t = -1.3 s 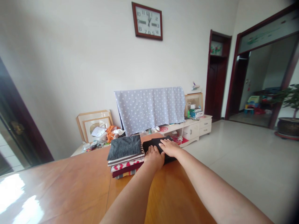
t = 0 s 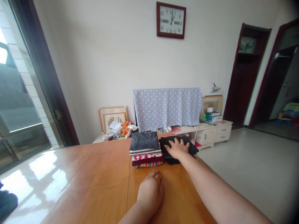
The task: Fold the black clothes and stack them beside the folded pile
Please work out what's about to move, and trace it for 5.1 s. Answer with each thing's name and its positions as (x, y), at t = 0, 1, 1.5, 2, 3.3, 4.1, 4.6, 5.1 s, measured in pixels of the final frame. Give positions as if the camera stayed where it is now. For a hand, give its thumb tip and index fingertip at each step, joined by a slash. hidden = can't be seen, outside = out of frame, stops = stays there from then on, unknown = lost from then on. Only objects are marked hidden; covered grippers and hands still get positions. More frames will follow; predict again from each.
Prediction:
dark teal garment: (7, 205) (7, 205) (7, 205) (7, 205) (7, 205) outside (23, 216) outside
left hand: (160, 183)/(164, 178) (154, 196)/(158, 189) outside outside outside outside outside unknown
right hand: (165, 146)/(169, 142) (157, 195)/(153, 194) outside outside outside unknown

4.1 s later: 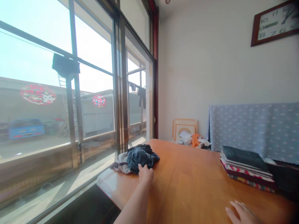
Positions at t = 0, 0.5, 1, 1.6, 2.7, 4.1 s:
dark teal garment: (140, 159) (148, 164) (167, 183) (168, 185) (195, 206) outside
left hand: (150, 170)/(147, 166) (186, 188)/(184, 187) outside (192, 195)/(193, 195) (192, 198)/(189, 198) (172, 188)/(171, 180)

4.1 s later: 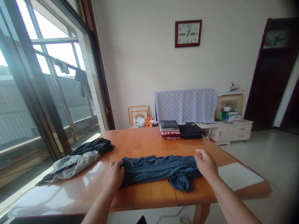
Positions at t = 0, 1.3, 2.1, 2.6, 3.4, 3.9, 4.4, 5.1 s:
dark teal garment: (160, 170) (156, 157) (158, 162) (159, 163) (164, 165) (160, 166) (158, 167) (163, 166)
left hand: (122, 167)/(121, 161) (118, 156)/(119, 161) (129, 171)/(128, 169) (127, 169)/(124, 166) (135, 163)/(134, 164) (138, 158)/(139, 159) (122, 160)/(123, 163) (151, 163)/(153, 162)
right hand: (196, 155)/(195, 151) (189, 160)/(188, 163) (186, 167)/(185, 169) (177, 166)/(178, 168) (196, 162)/(196, 168) (177, 159)/(177, 159) (176, 159)/(177, 151) (186, 159)/(184, 160)

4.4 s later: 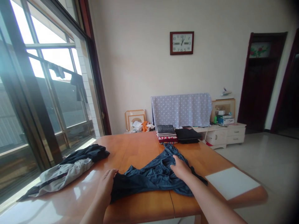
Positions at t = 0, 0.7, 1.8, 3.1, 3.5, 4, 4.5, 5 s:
dark teal garment: (155, 175) (161, 174) (155, 174) (166, 184) (155, 188) (154, 190) (164, 186) (160, 188)
left hand: (117, 169)/(118, 172) (148, 171)/(150, 170) (135, 168)/(134, 166) (150, 168)/(158, 171) (142, 162)/(156, 165) unknown
right hand: (173, 166)/(174, 157) (183, 165)/(182, 167) (179, 181)/(179, 174) (185, 156)/(184, 157) (165, 180)/(162, 173) (170, 162)/(170, 167) (175, 147)/(168, 150) (171, 161)/(171, 159)

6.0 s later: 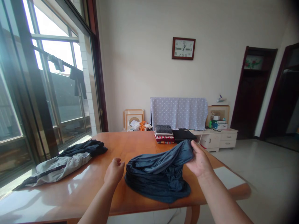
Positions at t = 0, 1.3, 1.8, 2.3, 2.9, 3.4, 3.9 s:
dark teal garment: (159, 173) (159, 178) (160, 179) (160, 184) (157, 179) (159, 178) (156, 178)
left hand: (125, 163)/(123, 161) (143, 157)/(148, 160) (150, 163)/(150, 166) (148, 164)/(148, 172) (126, 165)/(123, 162) (152, 172)/(151, 169) (146, 165)/(145, 165)
right hand: (190, 141)/(184, 143) (158, 170)/(158, 174) (168, 154)/(168, 156) (167, 159)/(165, 159) (173, 162)/(174, 162) (174, 167)/(175, 167) (169, 172)/(169, 165)

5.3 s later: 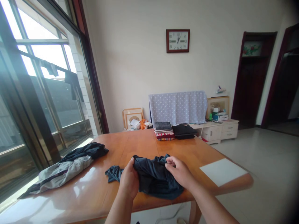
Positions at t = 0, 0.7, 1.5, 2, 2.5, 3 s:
dark teal garment: (153, 176) (147, 175) (154, 170) (157, 171) (149, 174) (150, 178)
left hand: (137, 158)/(142, 158) (129, 156)/(129, 156) (135, 163)/(134, 164) (138, 158)/(139, 157) (142, 159)/(151, 161) (147, 162)/(156, 165)
right hand: (168, 165)/(166, 161) (161, 179)/(164, 177) (179, 146)/(181, 146) (177, 149)/(177, 149) (162, 168)/(163, 175) (159, 169)/(156, 170)

